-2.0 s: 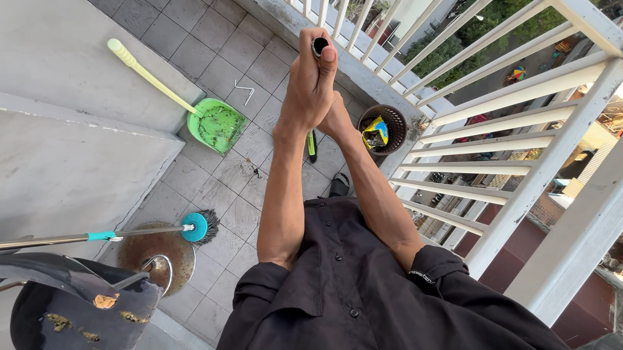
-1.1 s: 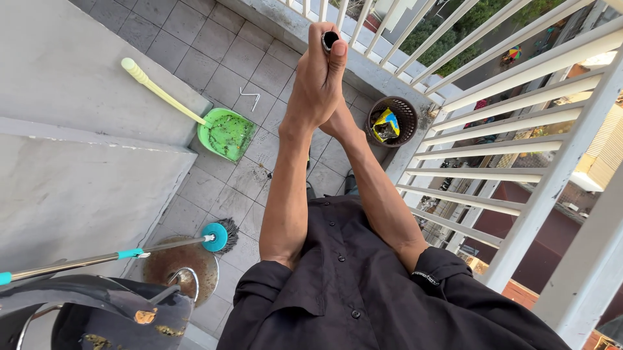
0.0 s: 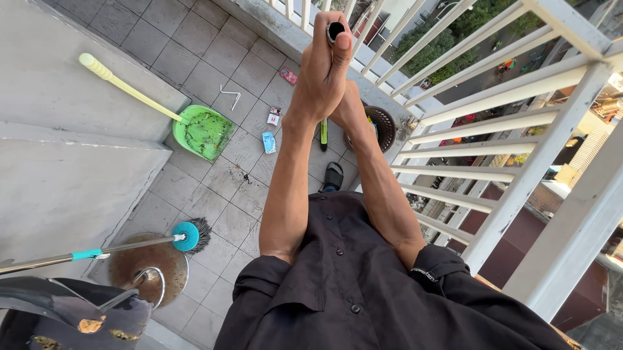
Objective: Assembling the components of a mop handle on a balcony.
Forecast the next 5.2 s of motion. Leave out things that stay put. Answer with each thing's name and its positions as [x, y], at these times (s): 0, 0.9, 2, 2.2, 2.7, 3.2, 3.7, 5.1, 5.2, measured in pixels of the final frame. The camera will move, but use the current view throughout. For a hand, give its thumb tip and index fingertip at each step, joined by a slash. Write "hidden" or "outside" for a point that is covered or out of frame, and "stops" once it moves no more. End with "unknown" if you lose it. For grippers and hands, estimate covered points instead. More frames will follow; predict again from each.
broom with metal tube handle and green-black head: [329, 86] [343, 55] [275, 62] [263, 66] [239, 72] [237, 76] [257, 64] outside outside
left hand: [344, 38]/[345, 37] [355, 5]/[354, 5] [253, 10]/[257, 9] [237, 14]/[242, 12] [210, 18]/[216, 14] [212, 24]/[219, 21] [227, 11]/[237, 9] outside outside
right hand: [316, 99]/[322, 89] [323, 75]/[329, 50] [270, 82]/[268, 58] [262, 91]/[262, 71] [238, 96]/[237, 71] [239, 109]/[233, 74] [263, 88]/[265, 77] [294, 27]/[291, 8] [292, 26]/[289, 6]

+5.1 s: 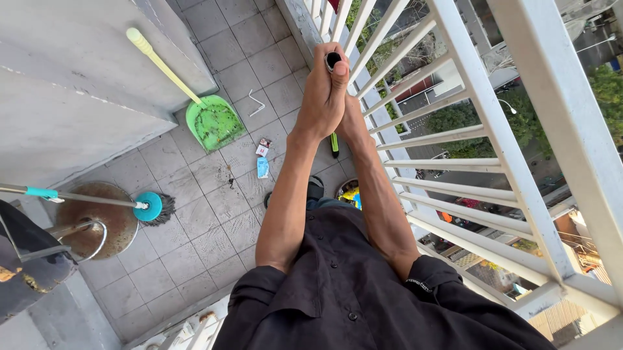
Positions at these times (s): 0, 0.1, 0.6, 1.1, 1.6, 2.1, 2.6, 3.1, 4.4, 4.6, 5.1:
broom with metal tube handle and green-black head: [333, 101] [332, 98] [318, 85] [292, 91] [269, 108] [263, 115] [282, 111] [270, 117] [209, 155] [204, 157] [203, 145]
left hand: [341, 68]/[344, 64] [337, 61]/[341, 58] [316, 41]/[321, 39] [279, 48]/[282, 46] [250, 72]/[254, 62] [246, 83]/[249, 74] [264, 79]/[268, 72] [247, 89]/[250, 80] [169, 139]/[168, 127] [163, 142]/[166, 127] [164, 120]/[163, 109]
right hand: [320, 110]/[326, 92] [318, 108]/[325, 90] [307, 101]/[313, 80] [286, 106]/[291, 88] [273, 122]/[279, 113] [269, 129]/[274, 120] [282, 118]/[284, 106] [272, 124]/[273, 111] [222, 159]/[223, 150] [218, 160]/[219, 154] [216, 151]/[215, 139]

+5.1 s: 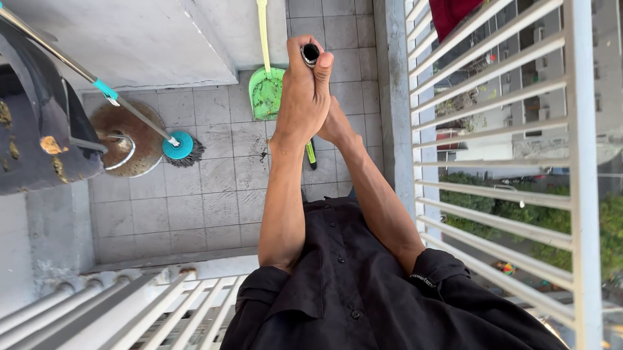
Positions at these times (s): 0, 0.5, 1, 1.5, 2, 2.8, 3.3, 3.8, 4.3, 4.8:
broom with metal tube handle and green-black head: [311, 100] [356, 69] [386, 48] [400, 20] outside outside [373, 18] [367, 39] [342, 59] [315, 90]
left hand: [326, 55]/[317, 48] [391, 7]/[373, 4] outside outside outside outside outside outside outside/[336, 2] [322, 41]/[307, 39]
right hand: [302, 114]/[306, 103] [333, 94]/[333, 63] [365, 74]/[366, 65] [376, 48]/[379, 41] [371, 26]/[373, 17] [347, 26]/[347, 18] [354, 47]/[355, 39] [350, 63]/[353, 58] [331, 83]/[327, 73] [307, 113]/[302, 85]

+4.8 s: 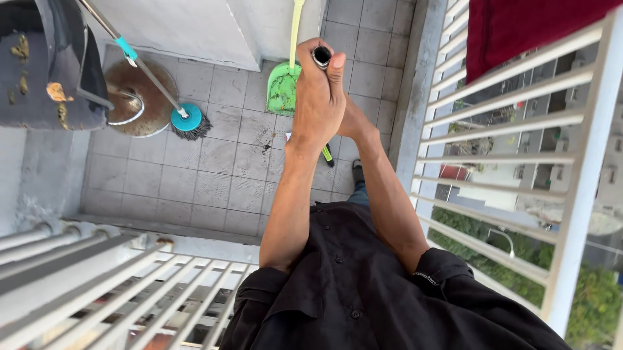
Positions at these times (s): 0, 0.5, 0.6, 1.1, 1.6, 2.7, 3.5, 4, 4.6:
broom with metal tube handle and green-black head: [324, 100] [322, 119] [326, 120] [354, 121] [373, 121] [313, 109] [266, 114] [254, 116] [272, 127]
left hand: [337, 56]/[324, 50] [333, 87]/[326, 74] [336, 90]/[332, 75] [372, 91]/[368, 80] [393, 95]/[391, 84] [317, 72]/[319, 66] [246, 78]/[260, 72] [233, 84]/[247, 75] [256, 100]/[275, 93]
right hand: [313, 119]/[316, 90] [316, 130]/[324, 120] [322, 129]/[328, 122] [347, 128]/[351, 122] [364, 124]/[367, 119] [311, 117]/[318, 114] [274, 124]/[282, 120] [263, 124]/[272, 121] [274, 131]/[283, 127]

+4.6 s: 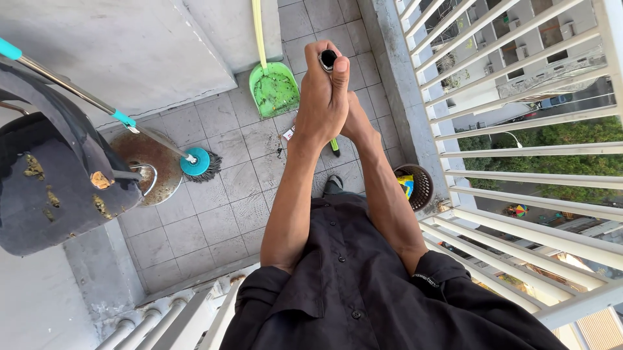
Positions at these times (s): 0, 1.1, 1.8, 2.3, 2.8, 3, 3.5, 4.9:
broom with metal tube handle and green-black head: [330, 99] [365, 107] [318, 100] [287, 103] [271, 109] [272, 110] [302, 126] [309, 111]
left hand: [341, 61]/[338, 56] [387, 75]/[377, 73] [321, 60]/[315, 56] [285, 62]/[286, 59] [262, 74]/[265, 69] [261, 77]/[270, 72] [306, 96]/[312, 96] [327, 73]/[331, 79]
right hand: [319, 110]/[323, 104] [350, 110]/[352, 105] [312, 112]/[315, 102] [285, 115]/[293, 110] [271, 117]/[279, 109] [273, 118]/[281, 114] [295, 133]/[304, 124] [306, 115]/[317, 108]

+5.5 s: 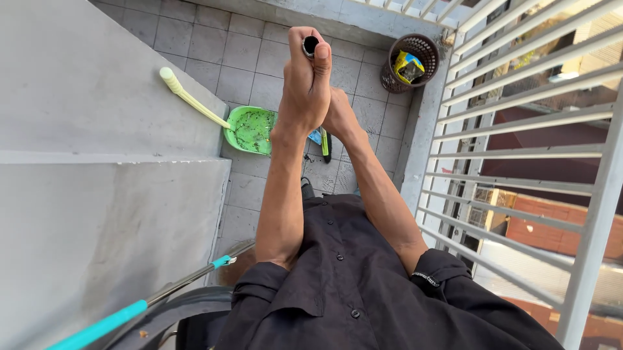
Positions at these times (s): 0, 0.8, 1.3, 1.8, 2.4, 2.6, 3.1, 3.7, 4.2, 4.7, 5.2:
broom with metal tube handle and green-black head: [317, 93] [296, 97] [299, 94] [310, 93] [327, 95] [319, 96] [284, 104] [279, 109] [272, 117] [279, 121] [294, 115]
left hand: [322, 47]/[320, 47] [297, 51]/[298, 51] [297, 48]/[296, 50] [300, 53]/[299, 52] [322, 63]/[318, 62] [306, 65]/[305, 63] [270, 70]/[273, 69] [252, 79]/[256, 74] [247, 87]/[246, 82] [261, 90]/[257, 87] [281, 81]/[279, 77]
right hand: [308, 109]/[312, 97] [293, 113]/[299, 104] [294, 109]/[301, 105] [302, 105]/[304, 94] [314, 99]/[313, 92] [305, 100]/[301, 83] [278, 106]/[280, 81] [272, 115]/[274, 109] [270, 125]/[275, 120] [273, 126]/[274, 119] [286, 122]/[287, 113]

